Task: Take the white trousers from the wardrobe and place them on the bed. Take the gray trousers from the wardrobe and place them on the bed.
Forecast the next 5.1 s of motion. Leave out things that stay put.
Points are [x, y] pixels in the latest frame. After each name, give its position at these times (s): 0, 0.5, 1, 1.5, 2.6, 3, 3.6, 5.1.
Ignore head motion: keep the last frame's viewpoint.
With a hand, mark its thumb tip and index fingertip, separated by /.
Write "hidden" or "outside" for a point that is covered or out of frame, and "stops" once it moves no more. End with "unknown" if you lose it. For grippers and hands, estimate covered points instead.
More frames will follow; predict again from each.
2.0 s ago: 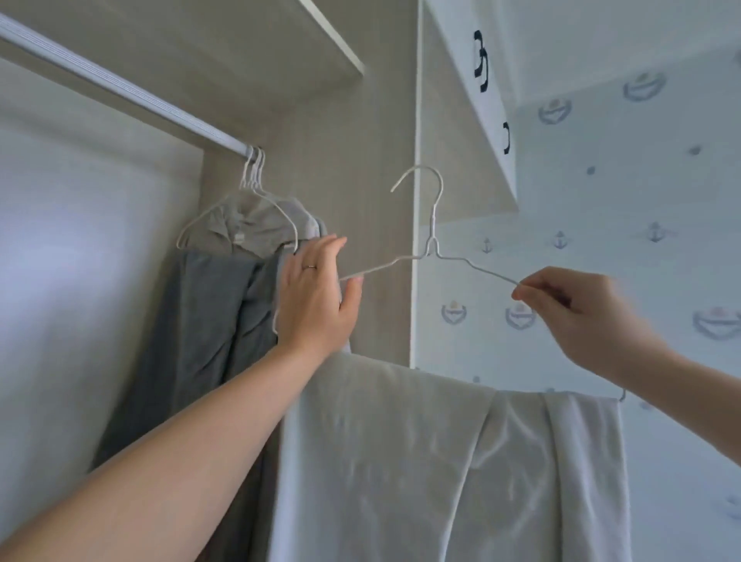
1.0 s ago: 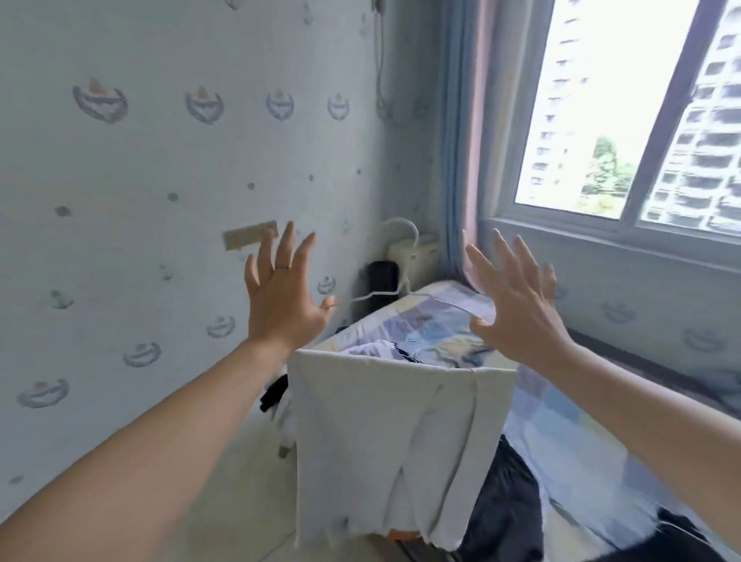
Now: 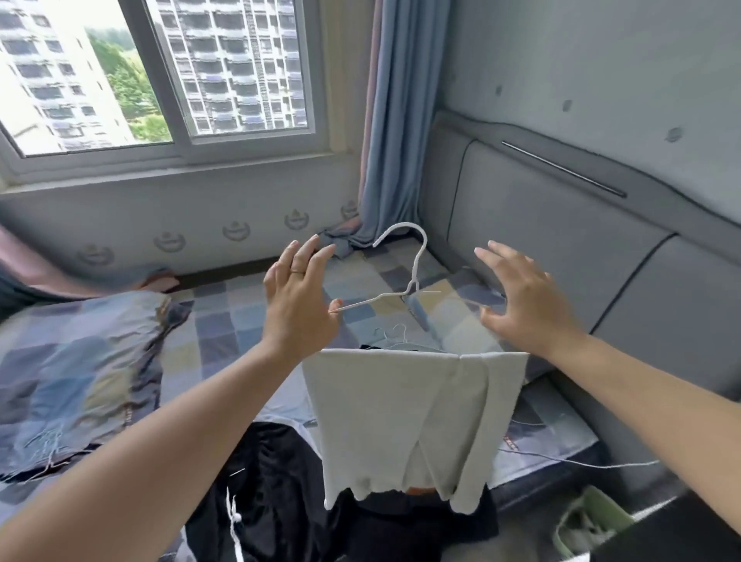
white trousers on a wire hanger: [411, 419] [431, 439] [418, 454] [413, 455] [423, 426] stops
left hand: [336, 304]/[327, 248] [388, 327]/[381, 303] [382, 346]/[379, 350] [377, 344]/[367, 337] [415, 387]/[413, 356] [499, 465]/[513, 423] unknown
right hand: [481, 311]/[479, 253] [486, 325]/[476, 311] [451, 342]/[450, 344] [431, 351]/[431, 332] [450, 414]/[472, 385] [529, 504]/[572, 475] unknown

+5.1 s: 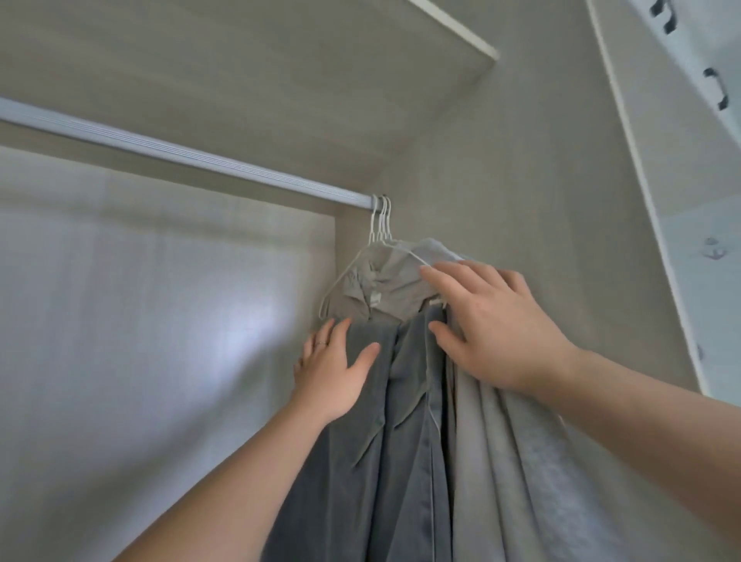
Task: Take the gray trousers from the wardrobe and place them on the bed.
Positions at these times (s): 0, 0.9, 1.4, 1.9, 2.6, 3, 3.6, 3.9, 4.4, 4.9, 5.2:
gray trousers on a wire hanger: [370, 446] [375, 407] [365, 405] [440, 499] hidden hidden hidden hidden hidden hidden hidden
left hand: [374, 341]/[348, 313] [365, 323]/[347, 316] [353, 300]/[333, 291] [360, 316]/[314, 282] unknown
right hand: [435, 325]/[426, 270] [389, 245]/[389, 246] [378, 210]/[377, 217] [476, 276]/[473, 298] unknown

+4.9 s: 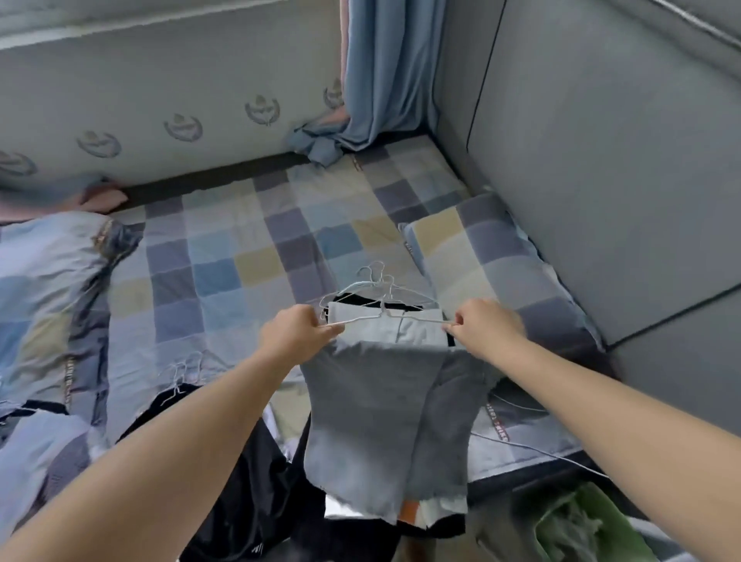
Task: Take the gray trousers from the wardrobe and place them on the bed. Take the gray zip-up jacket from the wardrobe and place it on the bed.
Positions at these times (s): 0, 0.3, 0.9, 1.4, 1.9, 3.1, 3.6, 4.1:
gray trousers on a wire hanger: [394, 419] [391, 404] [391, 381] [381, 386] [381, 386] hidden hidden hidden
left hand: [343, 321]/[313, 337] [343, 317]/[336, 324] [356, 292]/[343, 282] [363, 339]/[351, 313] [300, 448]/[300, 390] unknown
right hand: [443, 320]/[465, 334] [442, 308]/[442, 315] [421, 302]/[426, 274] [416, 345]/[428, 311] [369, 489]/[405, 439] unknown

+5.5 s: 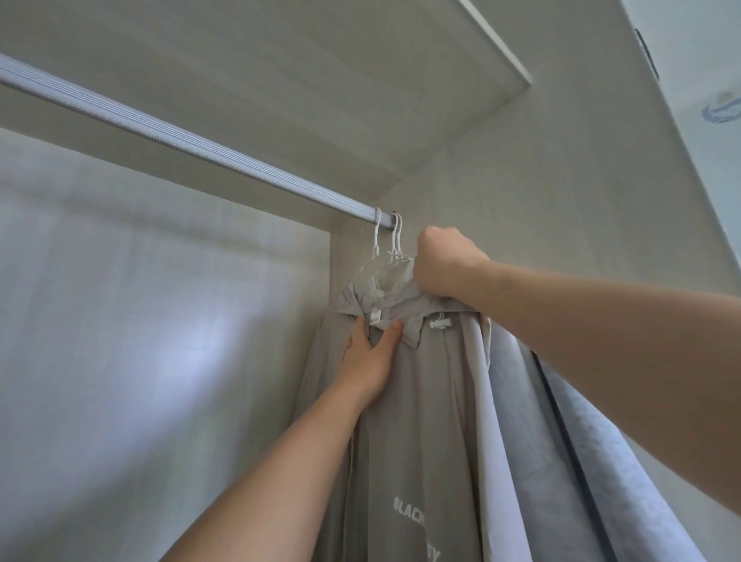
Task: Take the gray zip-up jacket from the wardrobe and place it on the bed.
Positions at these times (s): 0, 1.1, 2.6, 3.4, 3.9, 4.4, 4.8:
gray zip-up jacket on a wire hanger: [417, 440] outside hidden hidden hidden hidden hidden
left hand: [404, 317]/[372, 311] [527, 310]/[519, 315] unknown
right hand: [429, 258]/[430, 260] outside unknown

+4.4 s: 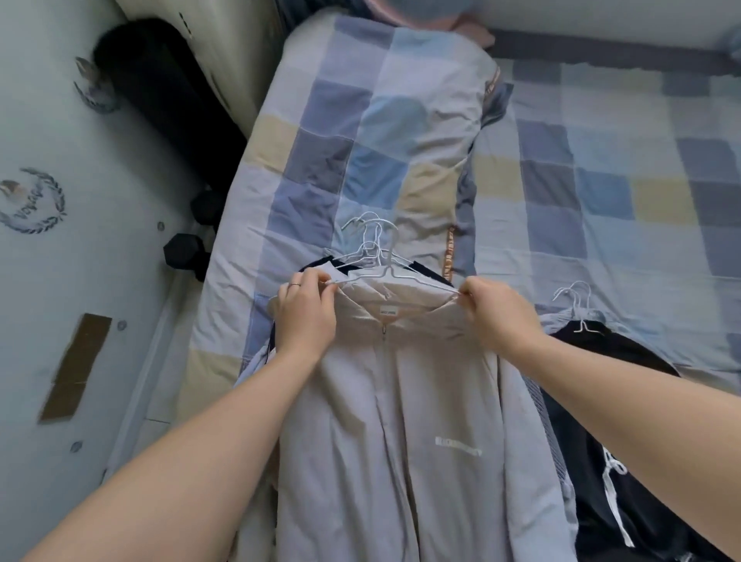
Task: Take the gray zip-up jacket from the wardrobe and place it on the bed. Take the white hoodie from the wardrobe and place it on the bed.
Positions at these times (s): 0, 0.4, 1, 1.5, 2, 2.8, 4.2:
gray zip-up jacket on a wire hanger: [399, 435] [394, 415] [404, 463] [404, 463] [404, 463] hidden hidden
left hand: [329, 285]/[325, 285] [347, 299]/[337, 278] [426, 386]/[407, 327] outside/[669, 496] unknown
right hand: [468, 295]/[464, 297] [436, 302]/[440, 280] [478, 420]/[505, 362] outside unknown

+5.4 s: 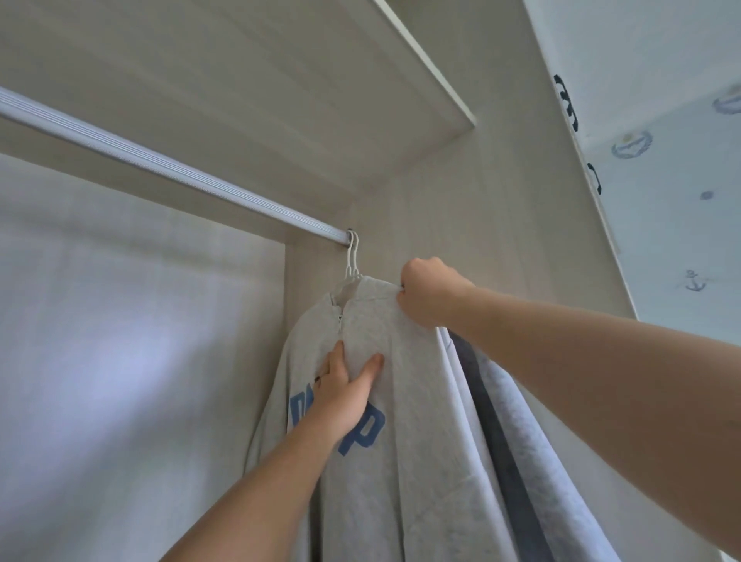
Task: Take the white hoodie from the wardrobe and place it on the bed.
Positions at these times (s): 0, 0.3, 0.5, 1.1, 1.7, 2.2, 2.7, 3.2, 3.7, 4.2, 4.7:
white hoodie with blue letters on a hanger: [388, 440] [377, 442] [377, 440] [372, 425] [586, 547] hidden hidden hidden hidden hidden hidden
left hand: [378, 352]/[340, 337] [372, 349]/[336, 338] [367, 348]/[332, 338] [368, 327]/[330, 310] [448, 320]/[412, 298] outside unknown
right hand: [417, 295]/[419, 299] [393, 293]/[397, 303] [390, 289]/[393, 297] [403, 268]/[402, 276] [669, 288]/[673, 315] unknown

